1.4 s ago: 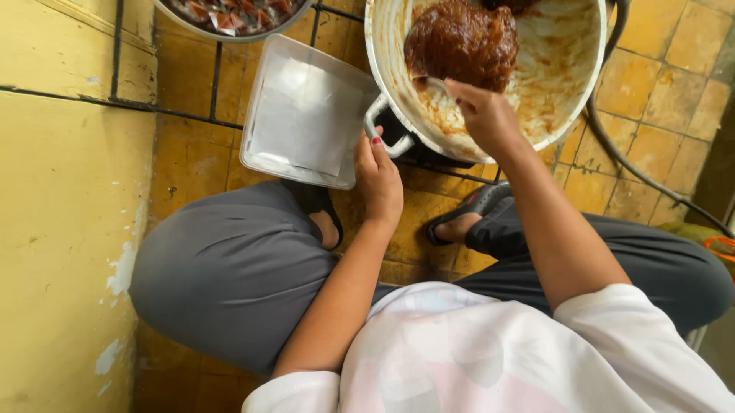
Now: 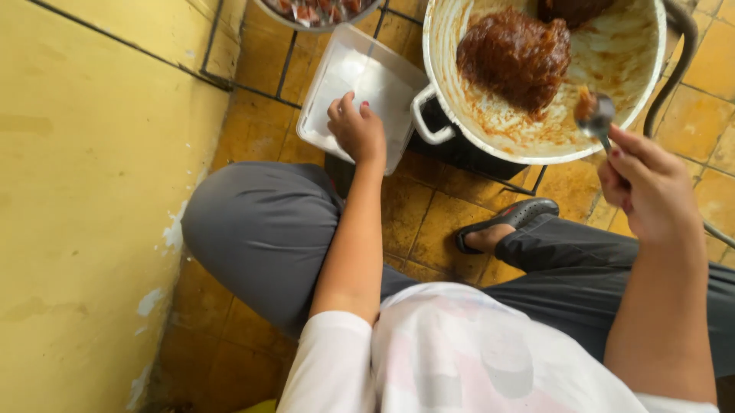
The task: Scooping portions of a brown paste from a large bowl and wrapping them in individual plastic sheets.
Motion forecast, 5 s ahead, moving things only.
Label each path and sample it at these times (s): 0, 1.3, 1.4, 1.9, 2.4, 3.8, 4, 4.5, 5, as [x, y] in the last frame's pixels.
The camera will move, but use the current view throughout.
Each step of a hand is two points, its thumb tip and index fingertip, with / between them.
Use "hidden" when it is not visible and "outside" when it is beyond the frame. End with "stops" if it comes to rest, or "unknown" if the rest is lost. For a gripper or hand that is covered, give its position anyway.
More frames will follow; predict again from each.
small metal spoon: [598, 122] [622, 163] [622, 162] [619, 163] [617, 162] [594, 203] [596, 206] [609, 200] [568, 109]
clear plastic wrapper with brown paste: hidden hidden hidden [346, 90] [366, 75] [553, 178] [557, 180] [554, 175] [520, 121]
left hand: [361, 107]/[353, 95] [364, 96]/[370, 91] [357, 86]/[361, 99] [336, 103]/[335, 82] [356, 84]/[361, 65] [557, 198]/[555, 137] [555, 200]/[556, 140] [548, 188]/[547, 132] [504, 146]/[499, 96]
right hand: [615, 152]/[604, 132] [623, 189]/[619, 162] [624, 190]/[618, 162] [622, 189]/[616, 162] [614, 196]/[615, 166] [581, 218]/[595, 195] [580, 219]/[597, 196] [598, 215]/[611, 194] [575, 137]/[566, 122]

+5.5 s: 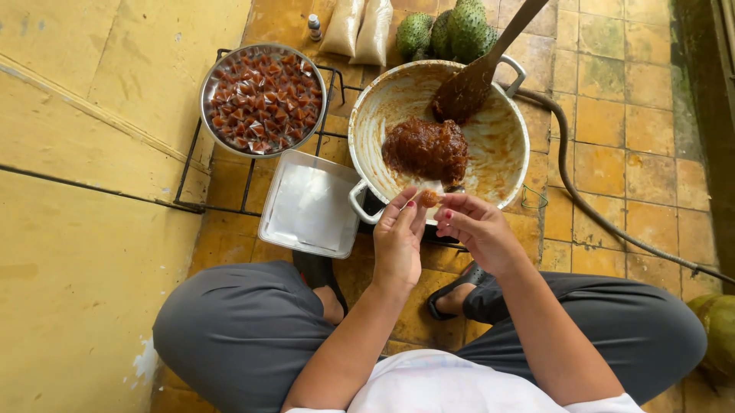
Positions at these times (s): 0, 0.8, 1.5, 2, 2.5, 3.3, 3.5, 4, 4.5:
small metal spoon: [470, 185] [468, 201] stops
clear plastic wrapper with brown paste: [428, 197] [452, 218] [453, 239] [487, 263] [486, 262] [484, 262] [480, 261] [472, 261] [472, 256]
left hand: [412, 203]/[414, 188] [430, 217]/[437, 210] [460, 249]/[460, 227] [476, 271]/[476, 250] [476, 268]/[478, 246] [482, 274]/[484, 249] [479, 264]/[479, 239] [462, 251]/[470, 244] [462, 245]/[466, 240]
right hand: [448, 214]/[440, 200] [479, 222]/[456, 203] [473, 247]/[475, 239] [490, 233]/[484, 231] [504, 268]/[508, 265] [495, 264]/[456, 215] [491, 256]/[466, 204] [487, 255]/[481, 256] [492, 242]/[487, 237]

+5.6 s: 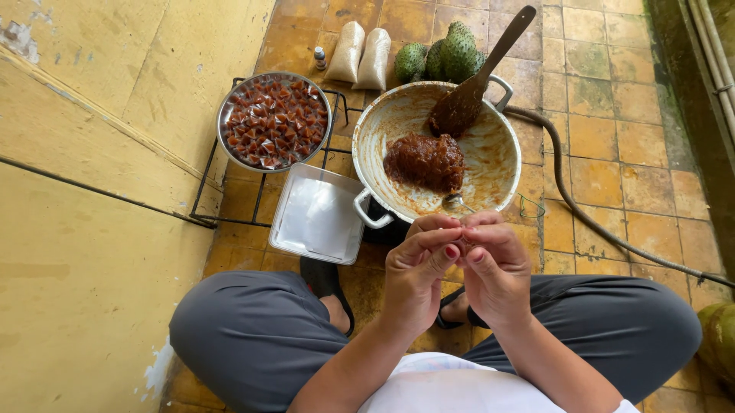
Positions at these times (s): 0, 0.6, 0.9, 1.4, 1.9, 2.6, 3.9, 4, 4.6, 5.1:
clear plastic wrapper with brown paste: [462, 241] [461, 246] [458, 241] [461, 240] [460, 238] [449, 224] [461, 241] [463, 240] [459, 231] [374, 188]
left hand: [453, 246]/[455, 231] [449, 246]/[455, 231] [444, 246]/[444, 231] [456, 255]/[455, 244] [454, 246]/[453, 235] [437, 228]/[435, 210] [453, 236]/[453, 230] [457, 243]/[455, 233] [455, 240]/[452, 229] [361, 185]/[369, 183]
right hand: [476, 250]/[469, 232] [499, 246]/[471, 228] [476, 238]/[471, 231] [471, 252]/[469, 244] [466, 248]/[462, 242] [457, 224]/[456, 220] [473, 238]/[467, 228] [468, 243]/[465, 236] [463, 240]/[459, 235] [460, 225]/[462, 208]

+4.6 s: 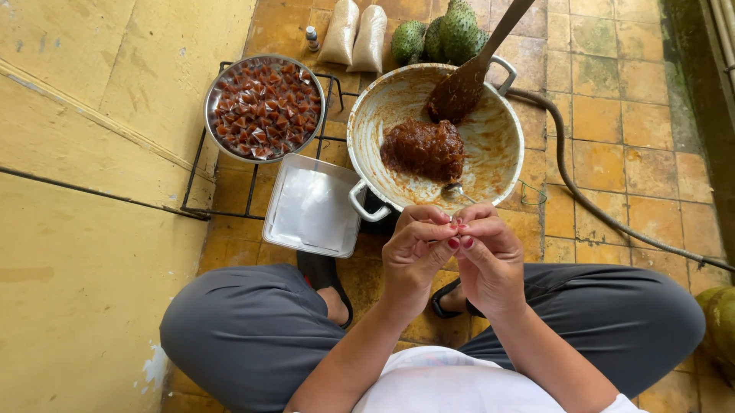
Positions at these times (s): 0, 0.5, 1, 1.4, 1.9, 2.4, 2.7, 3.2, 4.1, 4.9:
small metal spoon: [459, 194] [459, 194] [459, 194] [459, 194] [459, 194] [459, 194] [459, 194] [459, 194] [440, 184] [384, 148]
clear plastic wrapper with brown paste: [458, 228] [369, 179] [271, 140] hidden hidden hidden hidden hidden hidden hidden
left hand: [454, 238]/[451, 227] [356, 176]/[364, 174] [280, 142]/[274, 136] [305, 221]/[290, 209] [294, 212]/[297, 204] [288, 192]/[300, 192] [304, 216]/[305, 196] [310, 195]/[312, 184] [357, 223]/[358, 231] [359, 217]/[361, 229]
right hand: [463, 237]/[459, 232] [459, 218]/[462, 200] [474, 223]/[473, 212] [465, 230]/[460, 222] [458, 240]/[451, 234] [481, 227]/[474, 222] [480, 228]/[473, 222] [477, 226]/[483, 215] [462, 191]/[462, 188] [421, 165]/[399, 148]

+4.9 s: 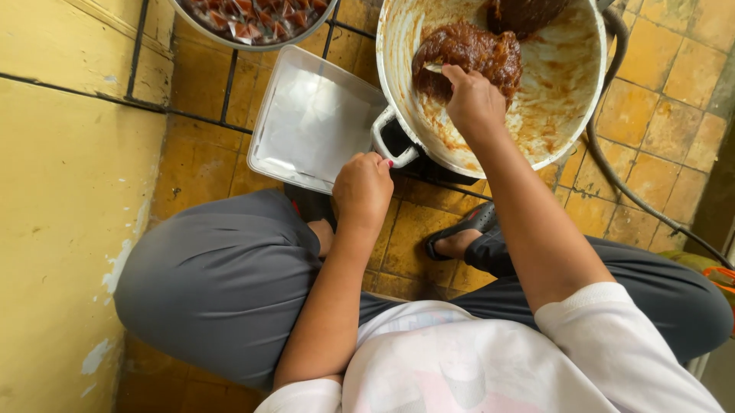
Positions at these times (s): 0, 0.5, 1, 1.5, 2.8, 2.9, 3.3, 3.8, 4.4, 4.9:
small metal spoon: [434, 68] [437, 89] [430, 91] [438, 87] [443, 99] [444, 96] [443, 99] [441, 98] [444, 100] [442, 107]
right hand: [470, 98]/[446, 66] [459, 104]/[445, 94] [454, 104]/[437, 96] [479, 113]/[449, 85] [467, 106]/[450, 98] [465, 106]/[449, 95] [463, 117]/[448, 104] [462, 115]/[446, 100] [468, 115]/[455, 102] [464, 123]/[452, 109]

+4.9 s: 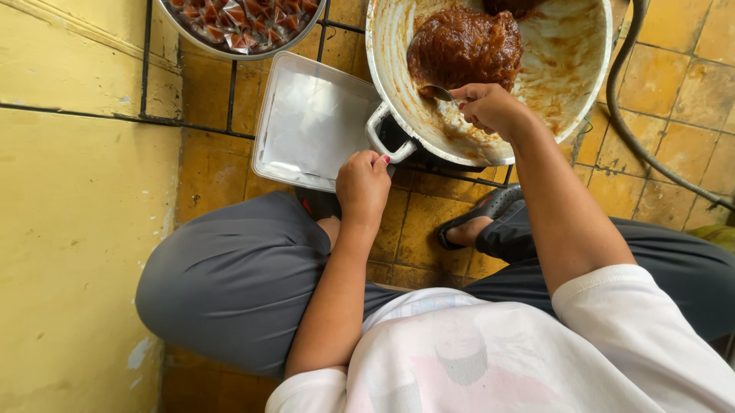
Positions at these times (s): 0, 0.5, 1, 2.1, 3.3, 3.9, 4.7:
small metal spoon: [440, 93] [445, 110] [452, 106] [507, 104] [542, 164] [537, 184] [539, 184]
clear plastic wrapper with brown paste: hidden hidden hidden [412, 162] [520, 150] [509, 173] [501, 176]
left hand: [382, 160]/[380, 169] [384, 157]/[381, 167] [383, 157]/[381, 167] [401, 157]/[413, 153] [524, 185]/[503, 104] [502, 190]/[493, 116] [487, 188]/[485, 130]
right hand: [463, 107]/[451, 95] [464, 121]/[451, 108] [473, 124]/[463, 111] [534, 141]/[523, 108] [558, 204]/[567, 176] [552, 204]/[560, 179] [552, 203]/[561, 182]

